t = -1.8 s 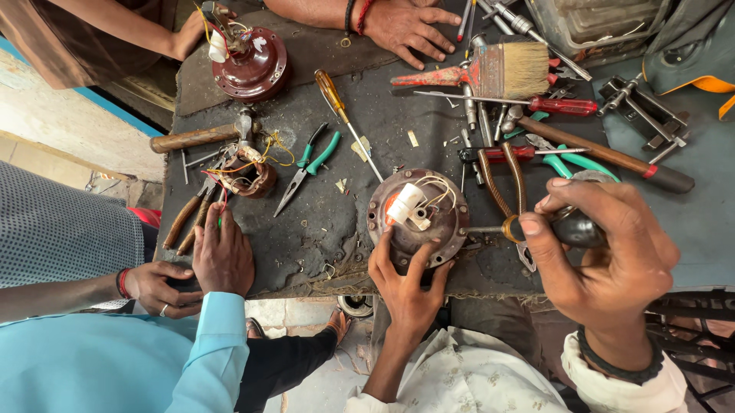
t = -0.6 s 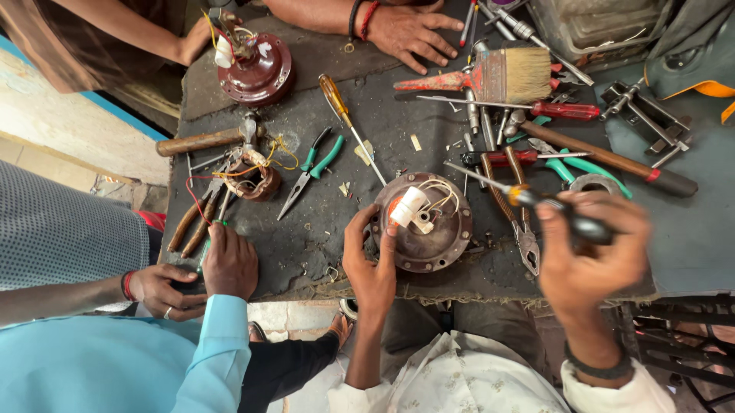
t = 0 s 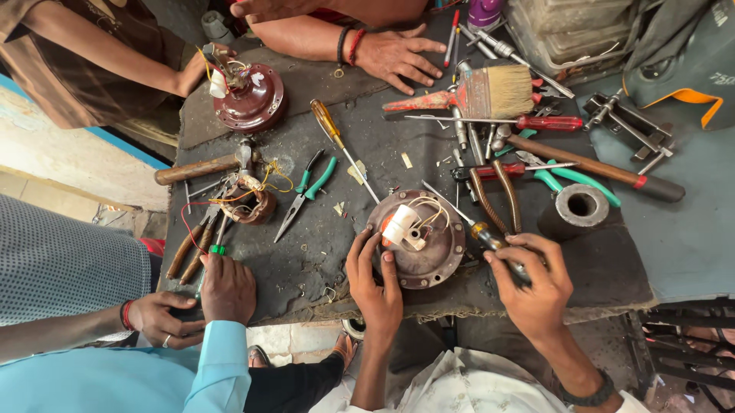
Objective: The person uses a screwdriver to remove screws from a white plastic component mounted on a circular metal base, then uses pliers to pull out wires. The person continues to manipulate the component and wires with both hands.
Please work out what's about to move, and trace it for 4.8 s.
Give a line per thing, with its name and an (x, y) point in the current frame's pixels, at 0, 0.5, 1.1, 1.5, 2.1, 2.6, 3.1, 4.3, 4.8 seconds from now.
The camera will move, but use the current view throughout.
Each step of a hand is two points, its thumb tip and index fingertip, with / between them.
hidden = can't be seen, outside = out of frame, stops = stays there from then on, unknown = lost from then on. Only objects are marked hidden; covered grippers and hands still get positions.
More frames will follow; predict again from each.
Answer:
right hand: (490, 255)/(502, 251) (480, 240)/(482, 231) (468, 219)/(455, 203) (472, 227)/(460, 207) (472, 226)/(457, 203) (475, 214)/(452, 197) (477, 230)/(455, 199) (479, 235)/(463, 197) (477, 223)/(471, 206)

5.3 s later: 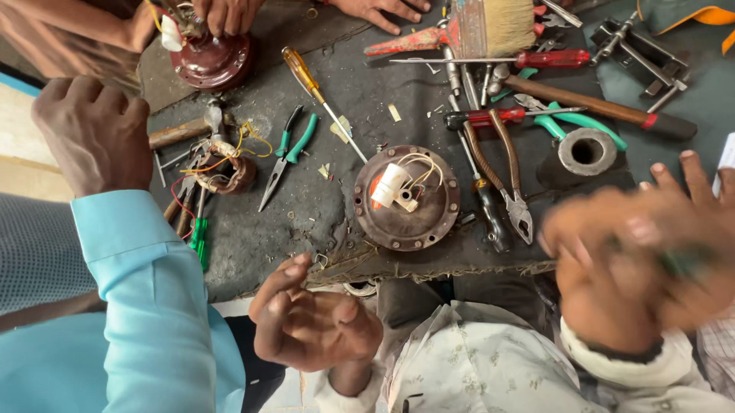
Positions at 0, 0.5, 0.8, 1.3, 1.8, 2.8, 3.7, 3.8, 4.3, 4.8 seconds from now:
small green-handled screwdriver: (672, 259) (588, 262) (597, 248) (617, 251) (653, 252) (645, 245) (661, 247) (671, 250) (689, 249) (699, 207)
left hand: (346, 295)/(292, 288) (361, 234)/(332, 235) (364, 233)/(336, 230) (365, 233)/(338, 233) (368, 232)/(340, 230) (368, 235)/(342, 233) (366, 233)/(339, 229) (366, 232)/(340, 229) (366, 231)/(339, 227) (369, 223)/(343, 220)
right hand: (573, 195)/(575, 178) (616, 224)/(625, 207) (629, 239)/(638, 222) (631, 244)/(636, 224) (647, 210)/(641, 188) (644, 190)/(635, 164) (683, 202)/(649, 176) (682, 202)/(647, 175) (674, 216)/(639, 176) (653, 229)/(629, 199)

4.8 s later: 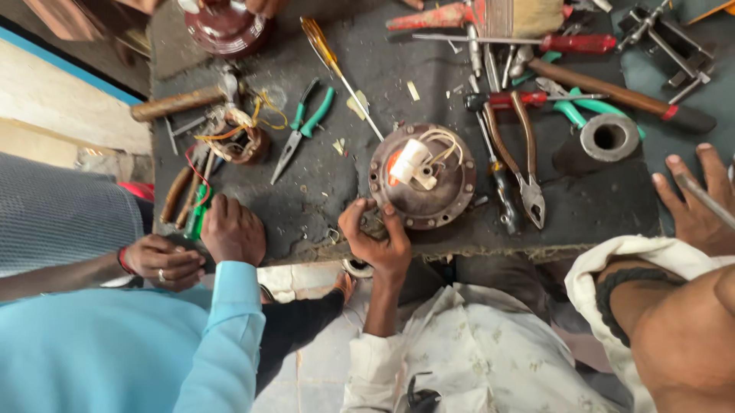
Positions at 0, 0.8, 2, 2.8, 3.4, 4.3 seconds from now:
small green-handled screwdriver: (718, 211) hidden (535, 199) hidden hidden hidden
left hand: (387, 207)/(362, 203) (387, 219)/(364, 213) (374, 228)/(353, 221) (327, 333)/outside (310, 334)/outside (320, 334)/(328, 391)
right hand: (669, 231)/(647, 200) (652, 183)/(668, 166) (498, 179)/(487, 184) (698, 211)/(694, 190) (734, 198)/(728, 182) outside

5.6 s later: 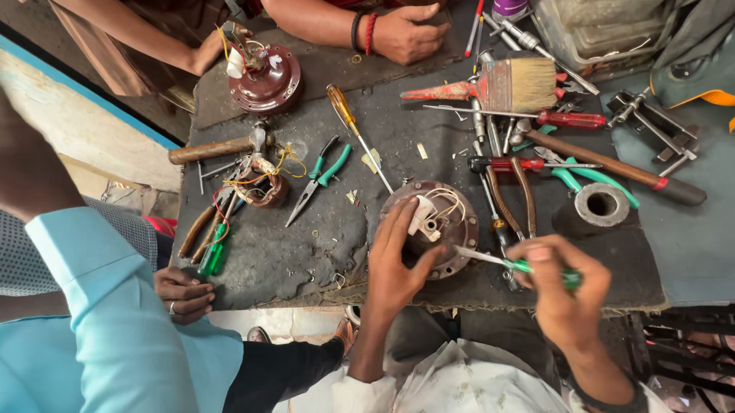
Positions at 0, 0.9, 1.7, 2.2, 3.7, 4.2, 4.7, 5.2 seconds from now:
small green-handled screwdriver: (519, 266) (479, 261) (473, 257) stops
round metal fan motor with white connector and wires: (430, 229) (429, 218) (429, 216) (427, 216) (440, 209) (449, 202) (458, 198) (459, 198)
left hand: (437, 247)/(411, 199) (430, 235)/(404, 194) (429, 236)/(403, 196) (428, 237)/(402, 197) (429, 234)/(403, 195) stops
right hand: (539, 248)/(518, 250) (480, 267)/(481, 255) (469, 261)/(472, 253) (466, 262)/(477, 252) (470, 263)/(473, 250) (466, 265)/(471, 250) stops

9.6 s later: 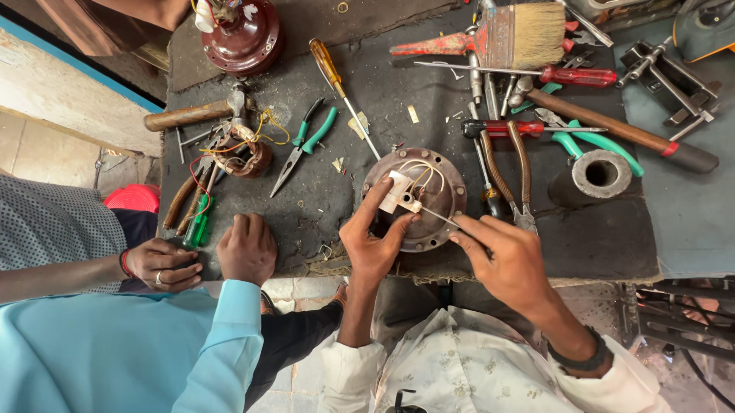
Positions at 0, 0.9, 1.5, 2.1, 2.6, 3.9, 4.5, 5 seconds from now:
small green-handled screwdriver: (461, 228) (456, 228) (463, 234) (466, 233) (469, 231) (451, 197) (453, 178) (493, 180)
right hand: (457, 238)/(457, 220) (462, 230)/(459, 212) (462, 232)/(466, 218) (461, 229)/(460, 220) (463, 232)/(470, 210) (435, 199)/(429, 201) (435, 186)/(432, 196) (485, 189)/(485, 213)

